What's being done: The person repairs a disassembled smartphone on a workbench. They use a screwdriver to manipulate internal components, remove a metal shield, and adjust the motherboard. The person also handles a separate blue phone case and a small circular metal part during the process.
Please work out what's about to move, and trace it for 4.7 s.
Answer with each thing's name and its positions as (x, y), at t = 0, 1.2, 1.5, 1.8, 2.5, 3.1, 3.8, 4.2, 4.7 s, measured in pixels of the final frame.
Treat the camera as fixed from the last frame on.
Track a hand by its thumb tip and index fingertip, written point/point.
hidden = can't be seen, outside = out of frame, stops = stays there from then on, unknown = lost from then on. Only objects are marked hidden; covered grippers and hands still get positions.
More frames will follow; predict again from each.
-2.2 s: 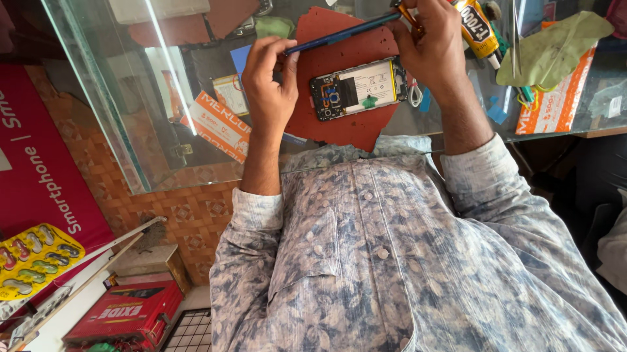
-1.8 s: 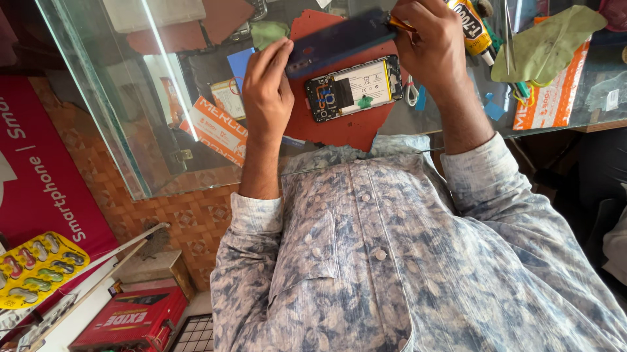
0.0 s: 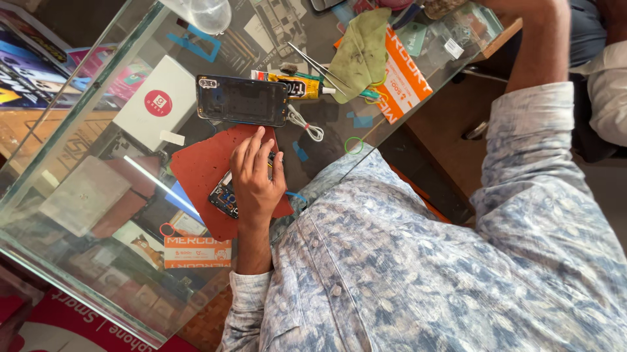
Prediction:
orange screwdriver: hidden hidden hidden hidden hidden (235, 165) (325, 149) stops
opened smartphone with exposed battery: (240, 186) (260, 184) (262, 185) (263, 186) (261, 193) (288, 181) stops
round metal speaker magnet: hidden hidden hidden hidden (315, 78) (240, 174) stops
left hand: (279, 153)/(271, 141) (258, 182)/(247, 176) (260, 184)/(248, 176) (260, 187)/(249, 178) (261, 201)/(243, 192) (235, 212)/(226, 210) (240, 173)/(236, 178) (241, 183)/(245, 181) (227, 184)/(221, 180)

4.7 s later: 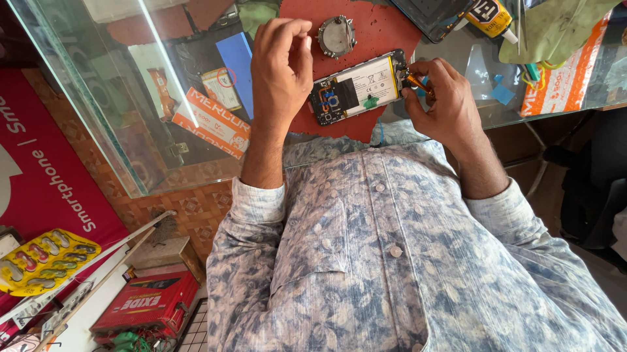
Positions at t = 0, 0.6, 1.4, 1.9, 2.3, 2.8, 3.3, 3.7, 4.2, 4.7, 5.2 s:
orange screwdriver: (418, 84) (417, 87) (417, 85) (401, 83) stops
opened smartphone with exposed battery: (359, 87) (359, 87) (359, 87) (347, 87) stops
round metal speaker magnet: (336, 36) (336, 36) (336, 36) (336, 36) (336, 36) (335, 31) (332, 13) outside (309, 2) (305, 7) (310, 16)
left hand: (307, 38)/(307, 27) (319, 44)/(312, 44) (321, 35)/(317, 42) (319, 23)/(316, 27) (318, 36)/(320, 34) (344, 57)/(339, 4) (327, 18)/outside outside outside (284, 9)/outside (298, 29)/(290, 23)
right hand: (405, 91)/(413, 72) (405, 92)/(412, 72) (394, 106)/(413, 67) (373, 98)/(398, 71) (374, 97)/(398, 70) (374, 97)/(395, 69) (375, 93)/(396, 69) stops

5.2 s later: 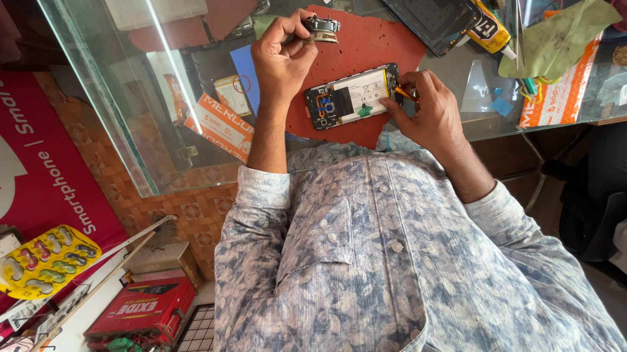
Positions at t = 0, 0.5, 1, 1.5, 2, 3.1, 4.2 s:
orange screwdriver: (405, 94) (405, 94) (404, 83) (359, 67) (367, 46) (385, 73) (392, 128)
round metal speaker magnet: (321, 28) (305, 33) (324, 55) (322, 63) (329, 47) (318, 46) (303, 65)
left hand: (310, 39)/(303, 34) (307, 39)/(292, 10) (325, 56)/(313, 30) (335, 71)/(320, 40) (329, 47)/(323, 22) (296, 62)/(316, 45) (343, 151)/(335, 148)
right hand: (383, 101)/(403, 81) (384, 104)/(404, 85) (372, 80)/(383, 63) (332, 77)/(341, 63) (359, 49)/(373, 46) (375, 79)/(388, 78) (379, 135)/(418, 107)

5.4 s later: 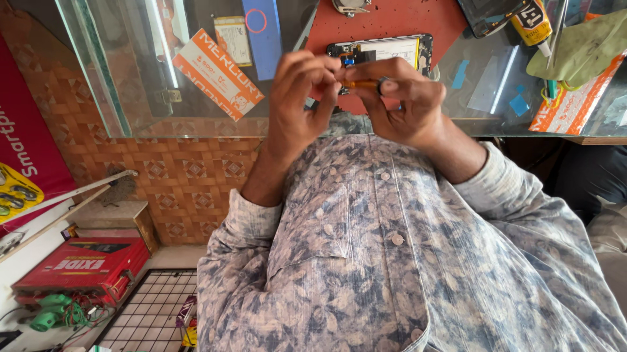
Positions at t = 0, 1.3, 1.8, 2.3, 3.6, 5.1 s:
orange screwdriver: (364, 85) (351, 38) (347, 41) (348, 43) (341, 38) (338, 53)
left hand: (337, 81)/(329, 81) (316, 67)/(330, 42) (316, 72)/(330, 47) (315, 73)/(330, 51) (354, 92)/(319, 40) (266, 47)/(271, 25)
right hand: (356, 88)/(385, 80) (357, 43)/(373, 29) (355, 44)/(364, 30) (353, 47)/(365, 32) (342, 47)/(356, 29) (341, 57)/(349, 53)

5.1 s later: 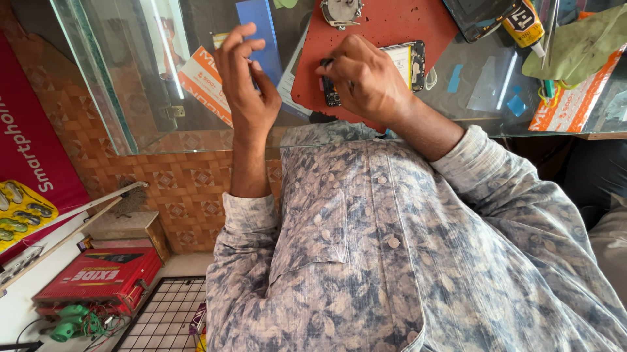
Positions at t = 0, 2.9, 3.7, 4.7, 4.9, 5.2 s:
orange screwdriver: (325, 66) (475, 35) (471, 36) (483, 40) (494, 62) (431, 134)
left hand: (257, 63)/(260, 42) outside/(322, 1) (306, 64)/(305, 58) (318, 61)/(313, 59) (306, 77)/(298, 75) (343, 124)/(324, 108)
right hand: (328, 69)/(335, 66) (458, 43)/(520, 23) (459, 42)/(532, 22) (468, 44)/(541, 22) (475, 63)/(557, 57) (414, 135)/(473, 135)

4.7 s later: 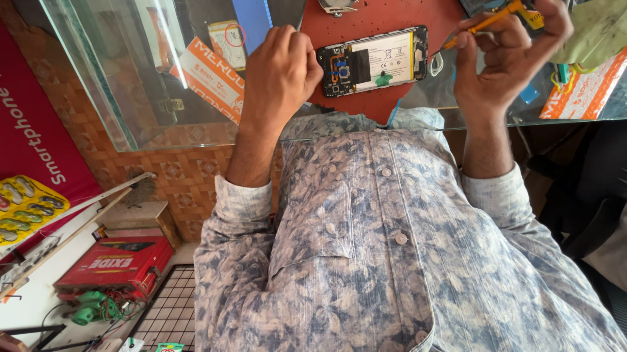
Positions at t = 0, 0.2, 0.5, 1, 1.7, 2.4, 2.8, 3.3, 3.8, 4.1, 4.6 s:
orange screwdriver: (482, 25) (493, 50) (424, 130) (397, 140) (360, 151) (351, 107) (338, 83) (337, 87) (335, 87) (326, 95) (328, 101)
left hand: (308, 54)/(303, 53) (295, 73)/(286, 71) (335, 120)/(314, 105) (351, 137)/(319, 126) (347, 135)/(323, 133) (335, 102)/(311, 93) (322, 100)/(315, 75) (321, 101)/(315, 76) (321, 99)/(314, 75) (296, 89)/(294, 71) (309, 94)/(286, 63)
right hand: (467, 29)/(544, 4) (473, 51)/(561, 43) (408, 131)/(467, 132) (383, 154)/(400, 136) (363, 157)/(369, 164) (359, 105)/(362, 81) (348, 87)/(345, 71) (350, 87)/(345, 77) (350, 86)/(343, 75) (335, 100)/(330, 90) (330, 105)/(333, 96)

